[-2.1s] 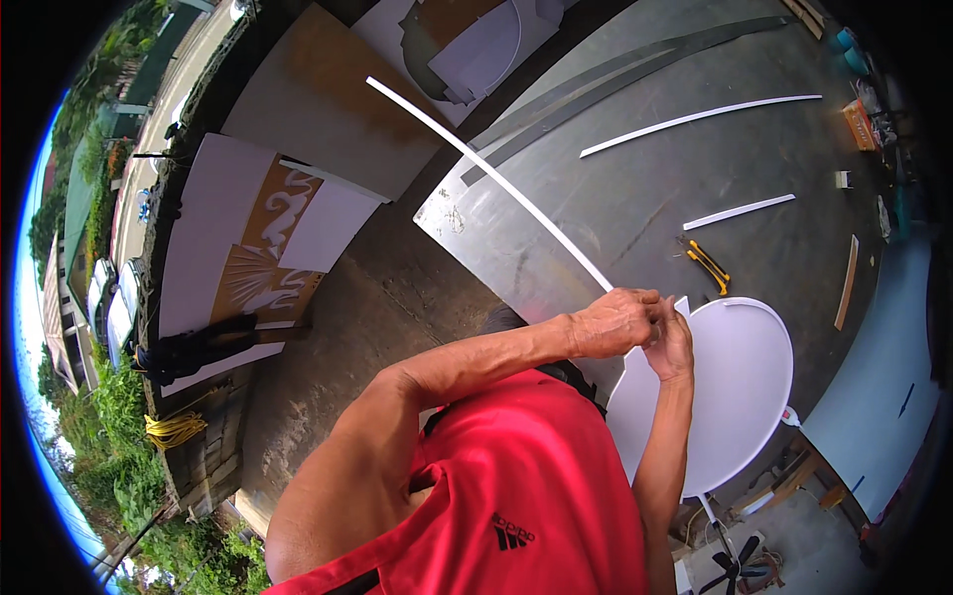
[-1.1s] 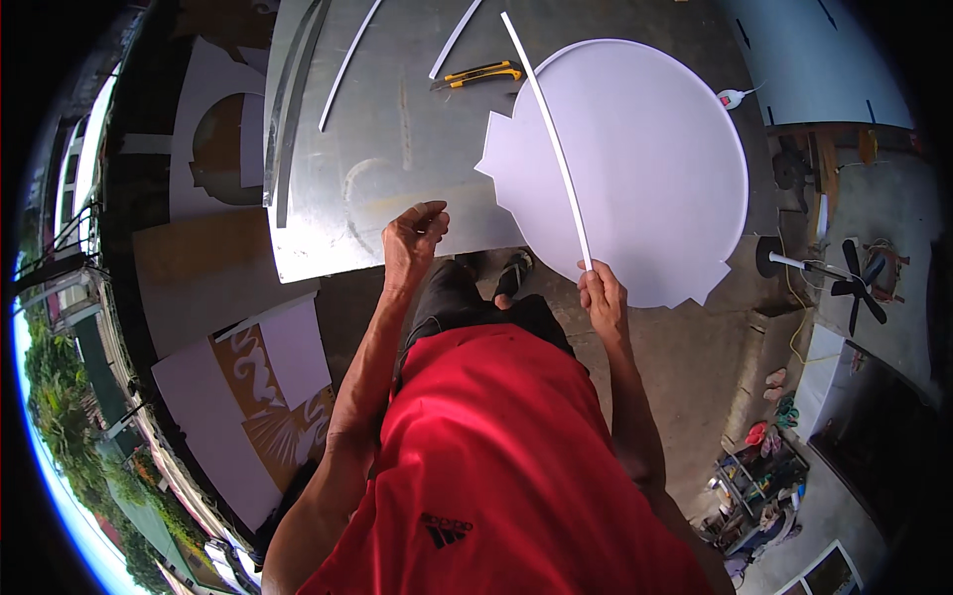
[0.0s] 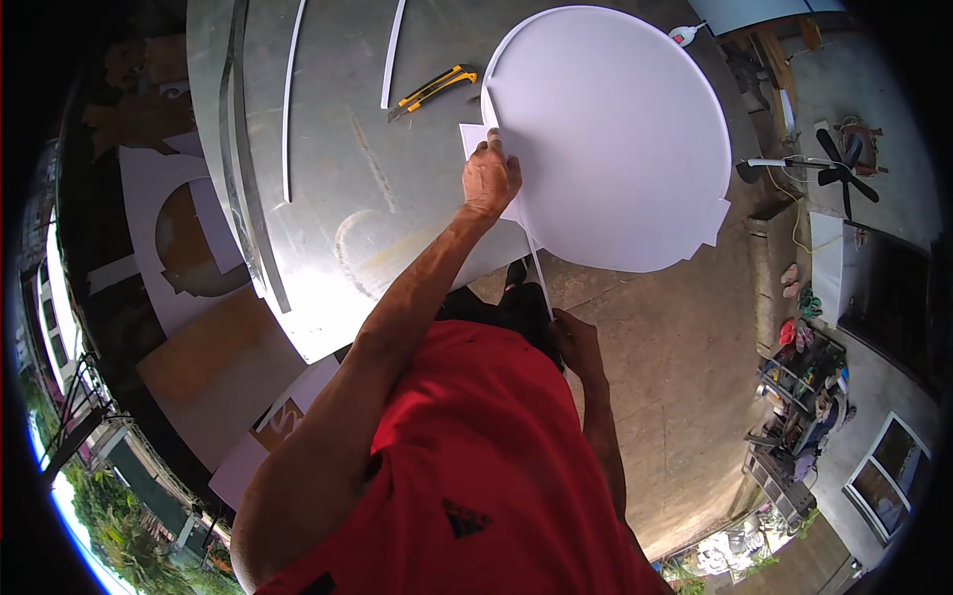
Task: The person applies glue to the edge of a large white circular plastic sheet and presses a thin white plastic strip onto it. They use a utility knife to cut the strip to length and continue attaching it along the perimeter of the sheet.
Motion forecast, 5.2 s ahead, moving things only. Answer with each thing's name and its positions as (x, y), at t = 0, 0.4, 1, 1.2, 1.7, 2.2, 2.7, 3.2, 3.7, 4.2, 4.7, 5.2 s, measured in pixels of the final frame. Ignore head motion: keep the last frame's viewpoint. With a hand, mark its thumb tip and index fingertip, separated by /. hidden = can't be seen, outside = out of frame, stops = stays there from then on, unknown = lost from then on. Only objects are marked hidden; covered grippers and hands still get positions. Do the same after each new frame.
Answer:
long thin white plastic strip: (523, 223) (509, 221) (413, 205) (454, 78) (474, 142) (478, 130) (506, 145) (490, 133) (485, 132) (474, 254) (429, 139) (480, 220)
left hand: (511, 158)/(491, 131) (496, 150)/(486, 121) (427, 56)/(423, 35) (439, 112)/(441, 91) (471, 177)/(468, 160) (481, 165)/(478, 153) (505, 169)/(502, 153) (492, 159)/(487, 143) (488, 153)/(485, 145) (495, 176)/(487, 153) (816, 515)/(863, 396) (585, 191)/(580, 156)
right hand: (549, 326)/(550, 311) (544, 318)/(544, 306) (616, 301)/(613, 290) (628, 296)/(625, 287) (653, 254)/(648, 255) (588, 159)/(588, 161) (525, 100)/(512, 84) (519, 93)/(506, 81) (515, 102)/(497, 90) (514, 101)/(505, 95) (562, 97)/(561, 107) (611, 173)/(608, 168)

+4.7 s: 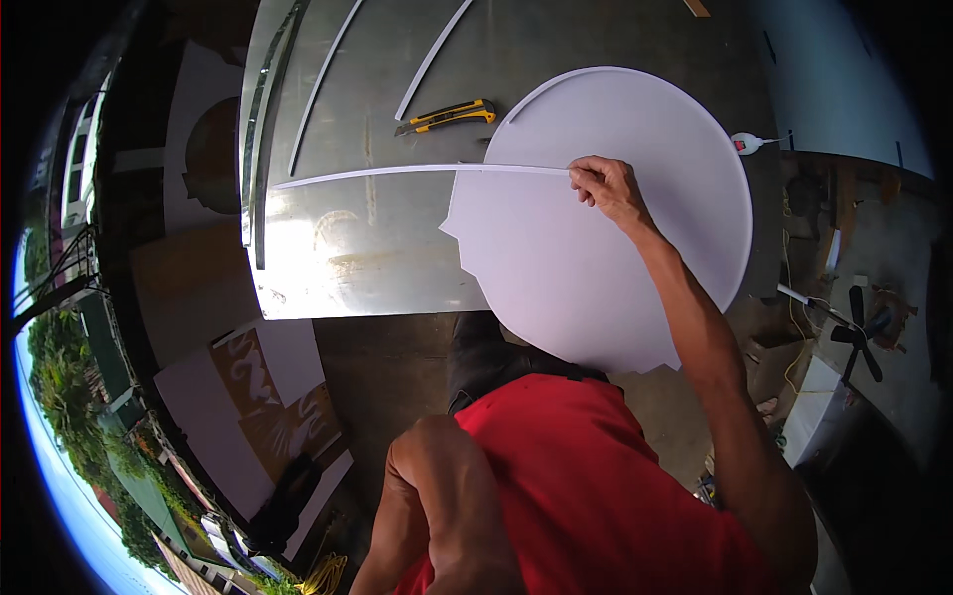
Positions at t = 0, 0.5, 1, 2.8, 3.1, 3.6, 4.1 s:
long thin white plastic strip: (424, 168) (412, 282) (340, 324) (341, 326) (332, 333) (326, 315) (325, 316)
left hand: outside (527, 288)/(531, 254) (489, 328)/(482, 312) (517, 318)/(494, 313) (515, 316)/(496, 311) (521, 302)/(504, 297) (530, 305)/(513, 298)
right hand: (573, 168)/(570, 177) (569, 275)/(569, 269) (532, 327)/(526, 312) (556, 311)/(546, 299) (549, 310)/(546, 308) (551, 308)/(551, 298) (559, 308)/(564, 301)

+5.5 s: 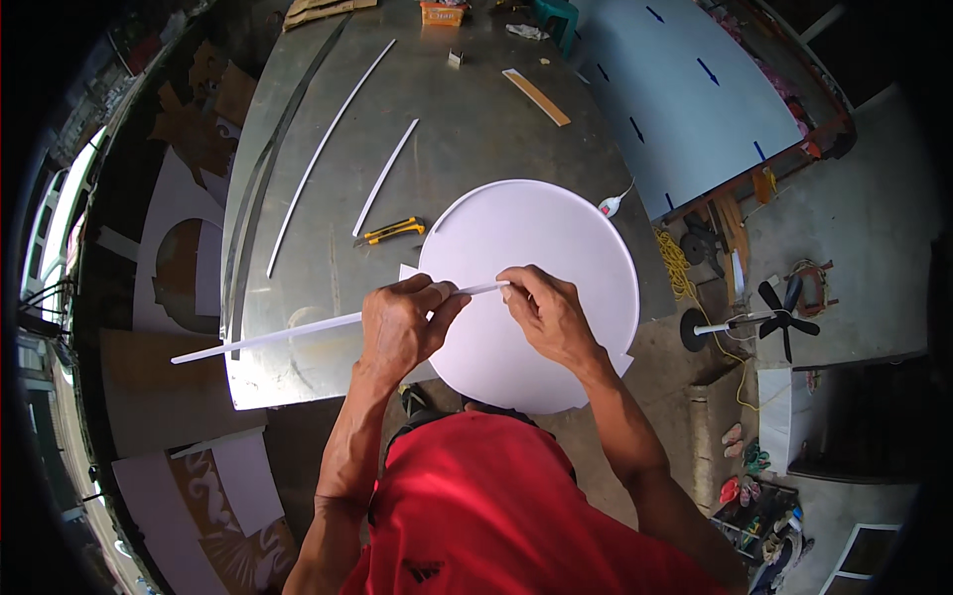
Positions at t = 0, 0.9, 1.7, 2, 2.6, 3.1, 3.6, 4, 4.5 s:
long thin white plastic strip: (340, 320) (343, 331) (357, 345) stops
left hand: (465, 298)/(450, 292) (458, 309)/(447, 300) (473, 312)/(459, 308) (472, 311)/(456, 308) (474, 315)/(464, 302) (486, 319)/(471, 316) (483, 320)/(472, 312) (476, 325)/(472, 316) (477, 328)/(475, 320)
right hand: (508, 294)/(505, 279) (509, 300)/(505, 287) (512, 301)/(518, 296) (518, 301)/(512, 289) (515, 304)/(513, 295) (506, 317)/(506, 310) (505, 316)/(508, 307) (508, 319)/(499, 303) (506, 319)/(499, 310)

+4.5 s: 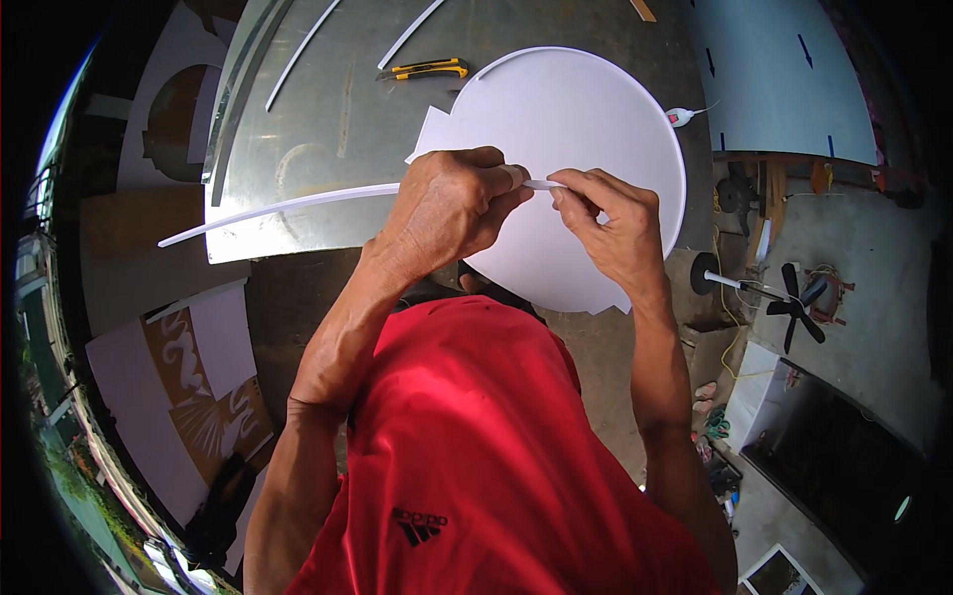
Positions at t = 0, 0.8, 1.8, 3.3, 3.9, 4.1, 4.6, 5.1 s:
long thin white plastic strip: (360, 190) (354, 193) (353, 190) (341, 180) stops
left hand: (523, 193)/(521, 182) (523, 200)/(523, 188) (523, 197)/(524, 185) (498, 183)/(498, 171) stops

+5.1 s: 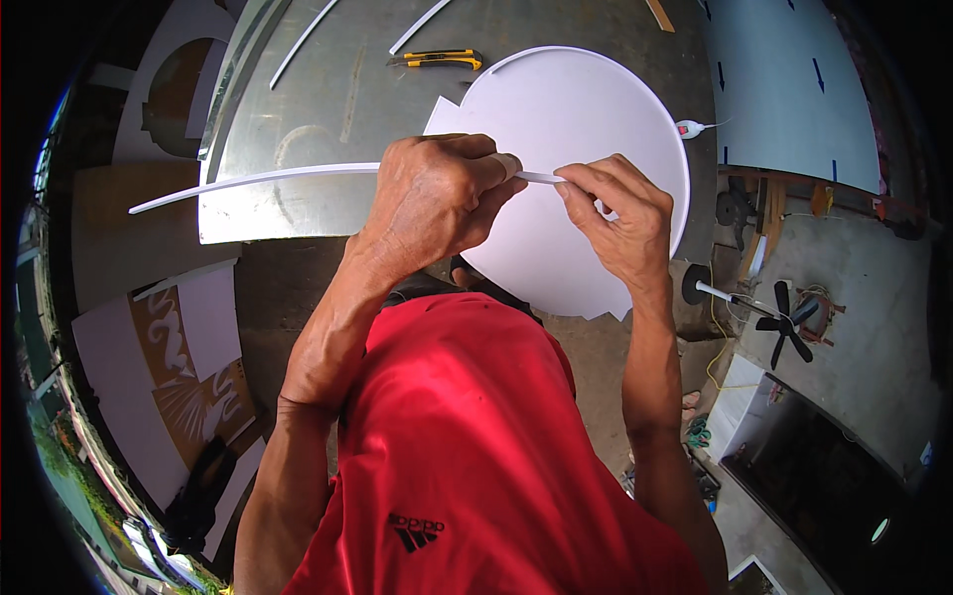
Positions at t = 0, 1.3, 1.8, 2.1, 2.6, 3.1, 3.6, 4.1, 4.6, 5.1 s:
long thin white plastic strip: (348, 168) (343, 180) (345, 187) (354, 191) (347, 186) (343, 185) (345, 176) (341, 175) (348, 186) (357, 188)

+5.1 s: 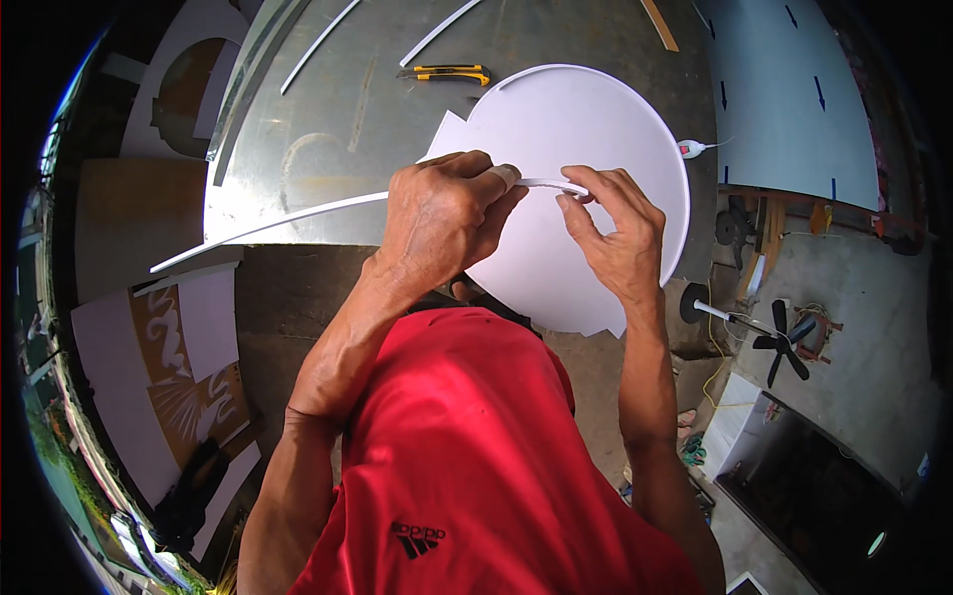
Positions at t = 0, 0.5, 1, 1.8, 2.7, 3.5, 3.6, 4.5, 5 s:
long thin white plastic strip: (365, 198) (381, 248) (484, 173) (482, 110) (483, 107) (486, 110) (486, 109) (436, 188) (461, 155)
left hand: (517, 192)/(507, 182) (511, 213)/(508, 191) (480, 188)/(472, 183) (486, 126)/(482, 126) (486, 122)/(483, 112) (485, 124)/(481, 113) (485, 124)/(481, 113) (476, 120)/(475, 102) (468, 141)/(457, 126)
right hand: (566, 201)/(568, 173) (560, 196)/(568, 181) (538, 198)/(535, 177) (519, 128)/(515, 106) (513, 121)/(503, 101) stops

